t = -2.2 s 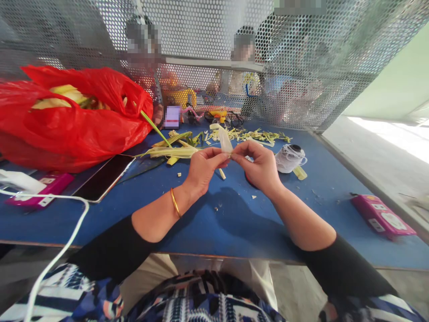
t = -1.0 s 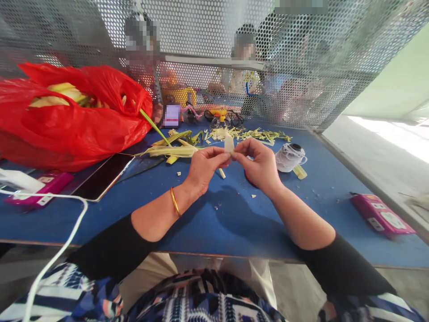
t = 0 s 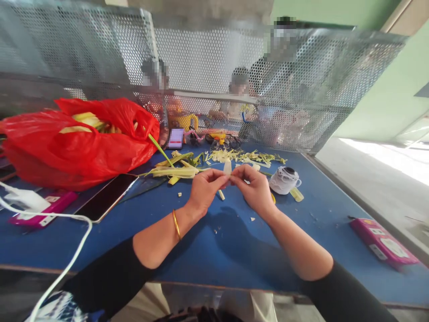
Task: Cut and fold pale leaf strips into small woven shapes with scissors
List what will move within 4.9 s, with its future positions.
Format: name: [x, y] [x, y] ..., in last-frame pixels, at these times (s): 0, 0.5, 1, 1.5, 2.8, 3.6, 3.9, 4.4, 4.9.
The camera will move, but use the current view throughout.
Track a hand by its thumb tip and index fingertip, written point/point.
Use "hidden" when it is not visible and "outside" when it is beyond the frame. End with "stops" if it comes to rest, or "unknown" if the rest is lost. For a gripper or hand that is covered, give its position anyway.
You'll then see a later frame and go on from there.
pale leaf strip for rolling: [227, 168] [230, 169] [227, 170] [229, 172] [228, 174] [230, 177] [229, 177] [229, 177] [232, 179]
red and yellow handled scissors: [273, 196] [273, 196] [273, 196] [273, 196] [253, 189] [272, 198] stops
left hand: [233, 177]/[227, 178] [234, 179]/[231, 179] [233, 173]/[227, 179] [234, 179]/[225, 177] [224, 179]/[221, 176] [228, 182]/[225, 181] [228, 180]/[226, 181] [231, 181]/[228, 182] [236, 182]/[231, 182]
right hand: [229, 177]/[233, 179] [231, 176]/[234, 178] [231, 178]/[230, 181] [231, 179]/[230, 183] [249, 189]/[249, 184] [231, 185]/[227, 184] [233, 184]/[227, 188] [231, 184]/[233, 187] [233, 182]/[237, 182]

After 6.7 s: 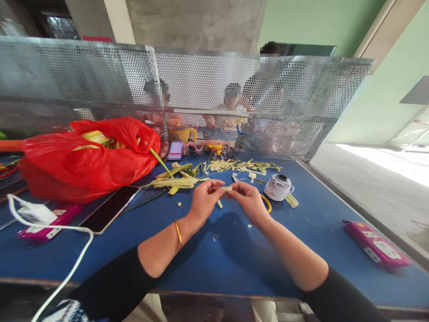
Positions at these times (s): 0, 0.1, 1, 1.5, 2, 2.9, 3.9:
pale leaf strip for rolling: [227, 189] [228, 189] [230, 190] [224, 187] [216, 185] [220, 168] [218, 167]
red and yellow handled scissors: [259, 199] [259, 199] [259, 199] [259, 199] [248, 195] [247, 188] [252, 179]
left hand: [231, 189]/[226, 187] [231, 188]/[225, 189] [229, 191]/[224, 193] [225, 188]/[221, 189] [215, 182]/[214, 181] [221, 164]/[217, 166] [217, 165]/[217, 165]
right hand: [225, 190]/[228, 193] [225, 190]/[228, 192] [225, 192]/[228, 196] [236, 190]/[238, 192] [252, 200]/[251, 193] [232, 192]/[233, 184] [236, 182]/[235, 180]

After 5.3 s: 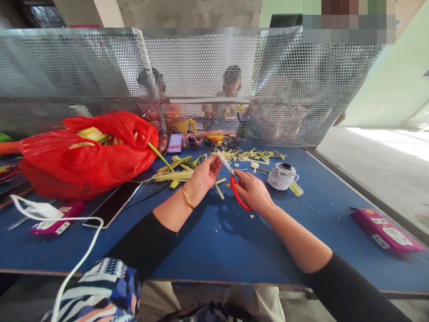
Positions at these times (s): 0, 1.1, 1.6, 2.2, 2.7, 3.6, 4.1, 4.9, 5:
pale leaf strip for rolling: [216, 156] [223, 154] [222, 153] [219, 154] [220, 156] [224, 182] [221, 185] [222, 191] [222, 191]
red and yellow handled scissors: [234, 182] [242, 175] [244, 176] [241, 178] [242, 180] [241, 188] [246, 190] stops
left hand: [215, 157]/[214, 154] [223, 156]/[220, 153] [224, 152]/[220, 152] [220, 154]/[218, 152] [223, 155]/[218, 155] [221, 178]/[222, 177] [226, 183]/[221, 183] [228, 188]/[223, 188] [227, 188]/[222, 189]
right hand: [228, 183]/[230, 178] [231, 177]/[232, 171] [232, 179]/[234, 169] [232, 182]/[233, 172] [232, 180]/[235, 181] [243, 188]/[245, 189] [218, 190]/[221, 189] [223, 190]/[222, 193] [239, 188]/[234, 188]

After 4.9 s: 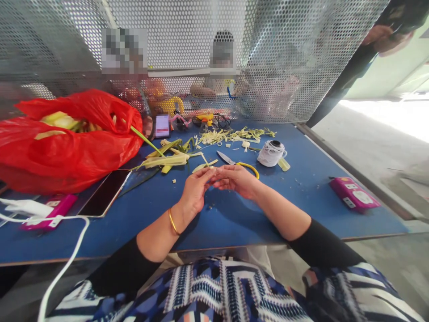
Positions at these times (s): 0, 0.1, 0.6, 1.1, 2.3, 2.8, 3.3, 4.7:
pale leaf strip for rolling: [214, 172] [214, 172] [219, 176] [220, 176] [225, 174] [218, 166] [213, 163] [218, 170]
red and yellow handled scissors: [237, 166] [237, 166] [237, 166] [237, 166] [237, 166] [236, 170] [265, 192] [256, 187]
left hand: [220, 169]/[215, 169] [219, 169]/[214, 171] [222, 174]/[217, 176] [222, 174]/[217, 176] [225, 174]/[225, 174] [216, 166]/[216, 166] [210, 161]/[210, 161] [217, 169]/[219, 170]
right hand: [216, 171]/[214, 174] [231, 167]/[226, 168] [257, 160]/[253, 158] [255, 157]/[253, 159] [256, 149]/[267, 146] [246, 173]/[246, 168] [260, 194]/[258, 184] [229, 174]/[225, 173]

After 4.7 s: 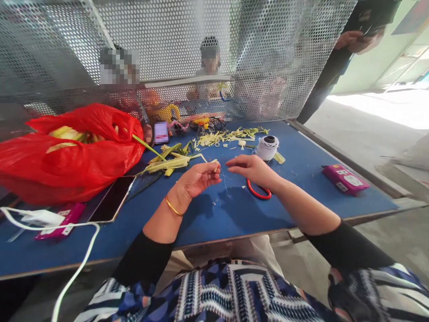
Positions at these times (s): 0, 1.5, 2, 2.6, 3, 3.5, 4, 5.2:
pale leaf strip for rolling: [218, 166] [213, 165] [213, 164] [220, 160] [222, 155] [220, 157] [217, 164] hidden
cross of pale leaf strips: [206, 161] [206, 161] [206, 161] [208, 164] [215, 163] stops
left hand: [217, 166]/[219, 167] [216, 162]/[213, 164] [215, 161]/[214, 163] [209, 163]/[206, 169] [218, 162]/[214, 162] [222, 161]/[219, 167] stops
right hand: [229, 171]/[225, 170] [209, 167]/[212, 169] [211, 167]/[214, 169] [218, 163]/[221, 166] [221, 158]/[222, 160] [219, 159]/[222, 163] [220, 165]/[221, 167] [218, 170]/[214, 175]

